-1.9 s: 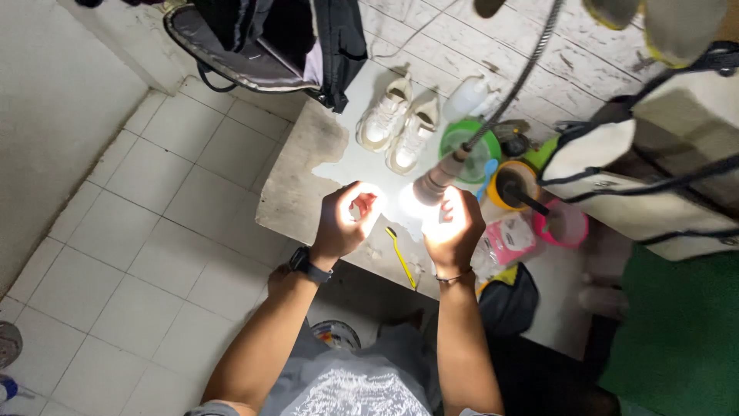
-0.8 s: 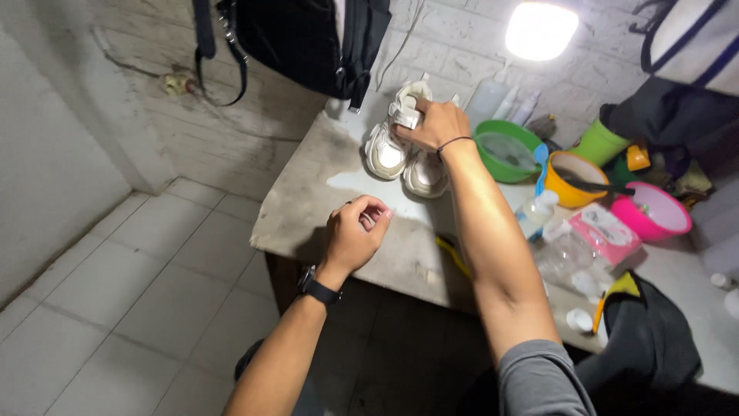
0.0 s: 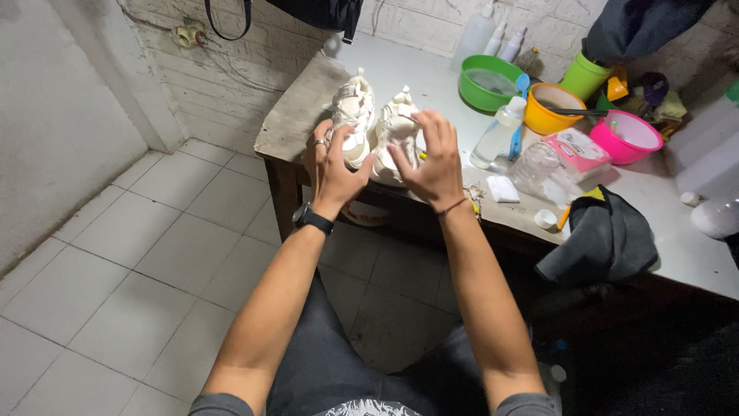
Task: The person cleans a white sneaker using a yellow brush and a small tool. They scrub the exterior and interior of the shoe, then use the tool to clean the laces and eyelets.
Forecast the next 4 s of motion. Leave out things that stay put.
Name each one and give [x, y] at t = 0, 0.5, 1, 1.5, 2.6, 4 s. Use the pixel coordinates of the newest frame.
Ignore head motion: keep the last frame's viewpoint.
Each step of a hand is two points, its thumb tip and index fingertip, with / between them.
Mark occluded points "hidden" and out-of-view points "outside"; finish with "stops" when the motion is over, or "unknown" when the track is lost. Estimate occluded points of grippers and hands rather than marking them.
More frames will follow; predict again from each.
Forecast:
white and beige sneaker: [396, 136] [398, 146] [395, 142] [401, 143] [426, 136] [402, 281]
white and beige sneaker: [352, 119] [354, 122] [352, 124] [355, 123] [356, 158] [356, 158]
left hand: [373, 157]/[353, 134] [369, 160]/[334, 127] [369, 161]/[334, 129] [373, 161]/[336, 129] [375, 179]/[372, 181] [380, 263]/[409, 261]
right hand: [389, 147]/[410, 116] [389, 177]/[416, 141] [389, 174]/[417, 140] [390, 174]/[419, 140] [427, 184]/[435, 164] [413, 302]/[428, 278]

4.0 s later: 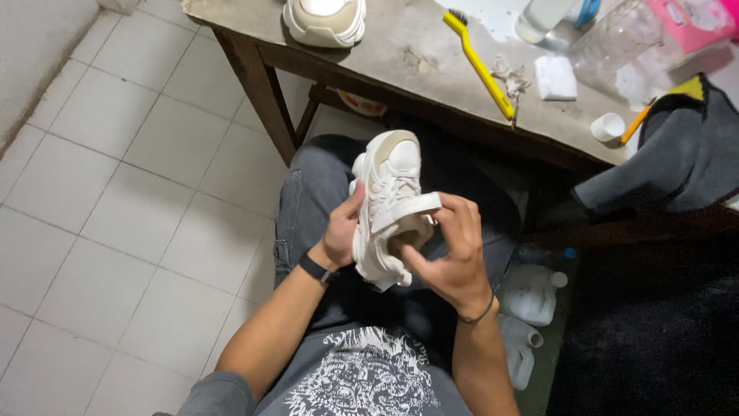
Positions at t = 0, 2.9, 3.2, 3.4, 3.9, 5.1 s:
white and beige sneaker: [389, 208] [413, 176] [407, 173] [402, 173] [404, 186] [396, 178]
left hand: [363, 182]/[403, 179] [382, 148]/[419, 147] [375, 144]/[411, 141] [367, 143]/[408, 143] [379, 155]/[419, 166] [357, 162]/[382, 151]

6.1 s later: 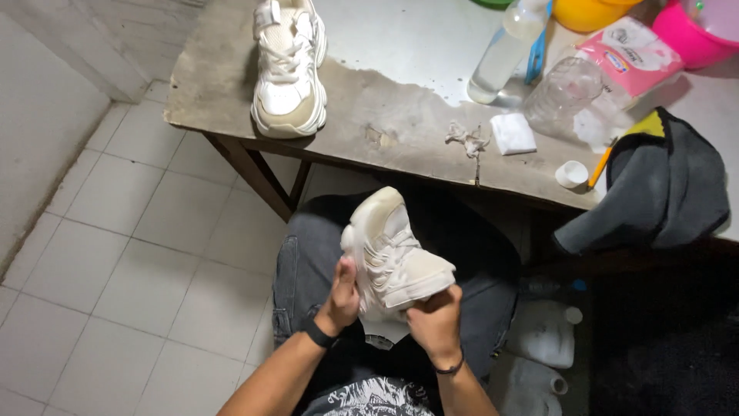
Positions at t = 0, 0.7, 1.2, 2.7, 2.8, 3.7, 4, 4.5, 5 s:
white and beige sneaker: [390, 254] [372, 260] [322, 233] [337, 248] [329, 243] [340, 236] [338, 236] [364, 241] [317, 239]
yellow brush: hidden hidden [354, 297] [479, 249] [462, 264] [369, 288] [365, 286] [386, 299] [408, 312]
left hand: [342, 265]/[359, 243] [328, 238]/[367, 220] [286, 237]/[304, 212] [318, 211]/[355, 227] [297, 209]/[342, 205] [304, 224]/[341, 205] [299, 222]/[336, 204] [326, 228]/[358, 210] [272, 254]/[291, 223]
right hand: [395, 309]/[424, 294] [386, 309]/[389, 326] [387, 323]/[377, 304] [479, 255]/[491, 269] [475, 273]/[481, 269] [383, 297]/[391, 300] [384, 302]/[388, 302] [401, 276]/[395, 268] [417, 318]/[416, 324]

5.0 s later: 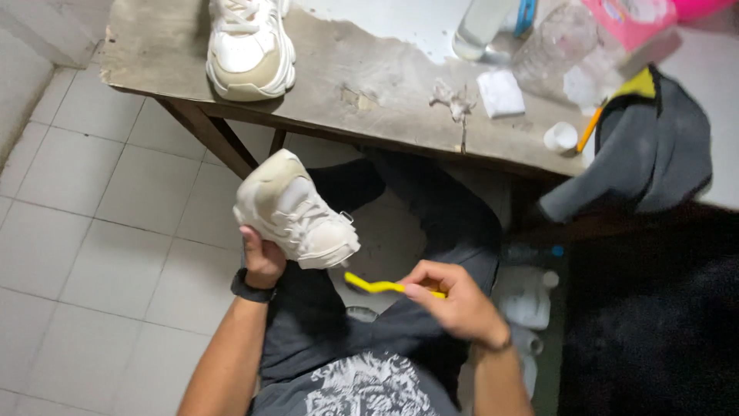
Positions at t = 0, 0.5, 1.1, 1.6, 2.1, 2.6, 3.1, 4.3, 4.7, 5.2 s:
white and beige sneaker: [296, 211] [292, 207] [316, 229] [321, 214] [272, 194] [270, 190] [297, 198] [369, 234] [368, 236] [342, 219]
yellow brush: [393, 287] [385, 331] [389, 288] [376, 249] [382, 273] [360, 316] [392, 300] hidden [406, 287] hidden
left hand: [247, 228]/[266, 195] [247, 232]/[301, 178] [265, 230]/[311, 174] [242, 216]/[276, 174] [210, 207]/[293, 169] [209, 203]/[292, 155] [241, 193]/[323, 160] [327, 230]/[356, 205] [310, 236]/[345, 206] [301, 233]/[329, 205]
right hand: [402, 291]/[401, 297] [387, 310]/[395, 321] [369, 287]/[379, 295] [381, 273]/[390, 272] [393, 282]/[394, 280] [378, 317]/[385, 327] [405, 310]/[403, 302] [400, 279]/[407, 296] [392, 286]/[379, 277] [385, 290]/[386, 303]

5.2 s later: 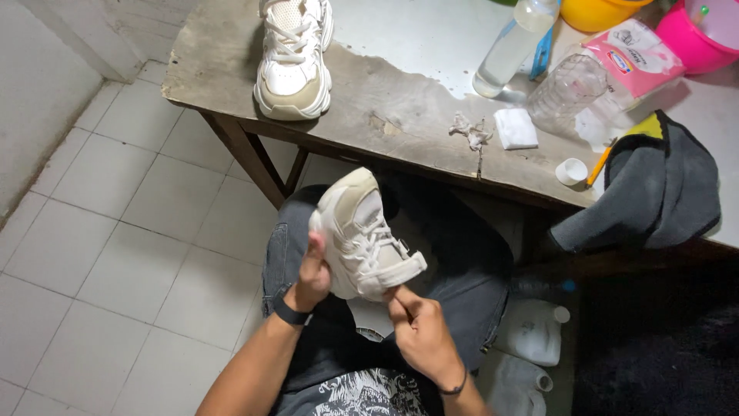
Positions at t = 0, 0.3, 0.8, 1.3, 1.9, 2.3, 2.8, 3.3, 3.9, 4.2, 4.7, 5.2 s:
white and beige sneaker: [361, 236] [377, 254] [354, 243] [375, 246] [369, 247] [350, 238] [283, 214] [354, 227] [329, 224] [316, 222] [325, 227] [350, 235]
yellow brush: hidden hidden hidden hidden hidden [386, 301] [436, 273] [416, 245] [395, 262] [463, 241] [435, 243] hidden
left hand: [323, 247]/[350, 222] [330, 252]/[372, 226] [296, 242]/[343, 210] [324, 241]/[369, 215] [322, 237]/[365, 214] [316, 221]/[350, 202] [222, 225]/[248, 187] [325, 225]/[329, 201] [307, 189]/[341, 208] [286, 196]/[313, 191] [277, 219]/[306, 201] [320, 235]/[331, 187]
right hand: [398, 307]/[399, 321] [379, 313]/[373, 291] [389, 303]/[393, 316] [383, 300]/[378, 275] [392, 309]/[405, 328] [402, 317]/[396, 305] [447, 305]/[441, 283] [431, 266]/[437, 282] [405, 273]/[406, 280] [461, 253]/[462, 259] [445, 257]/[445, 268] [383, 287]/[391, 297]

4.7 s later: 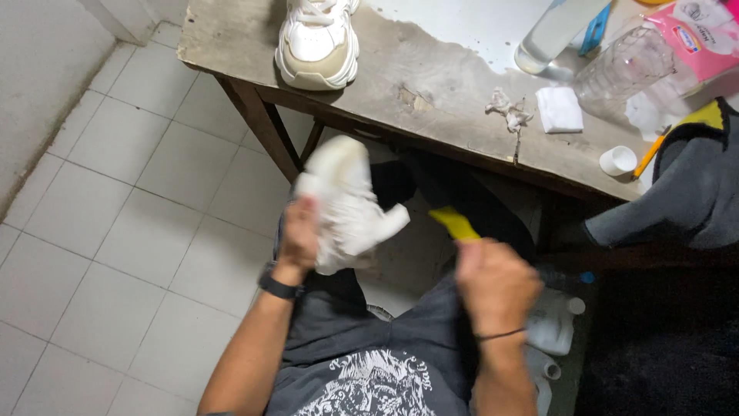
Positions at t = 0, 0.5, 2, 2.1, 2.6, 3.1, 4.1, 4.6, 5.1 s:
white and beige sneaker: [345, 206] [371, 216] [398, 141] [430, 123] [433, 35] [431, 44] stops
white and beige sneaker: [318, 40] [318, 40] [318, 40] [318, 40] outside [217, 148] [359, 234] [371, 227] [369, 240]
yellow brush: [458, 228] hidden [497, 211] [535, 202] [480, 56] [471, 220] [465, 231] hidden hidden
left hand: [297, 196]/[326, 177] [343, 216]/[353, 164] [327, 150]/[355, 148] [331, 122]/[356, 135] [350, 64]/[255, 5] [108, 169]/[102, 100] [326, 191]/[384, 192] [348, 212]/[355, 171] [344, 252]/[340, 223]
right hand: [469, 244]/[467, 254] [403, 271]/[410, 281] [414, 219]/[462, 189] [446, 199]/[496, 199] [420, 82]/[463, 99] [430, 217]/[453, 243] [460, 252]/[453, 271] [412, 268]/[412, 275] [405, 278]/[407, 287]

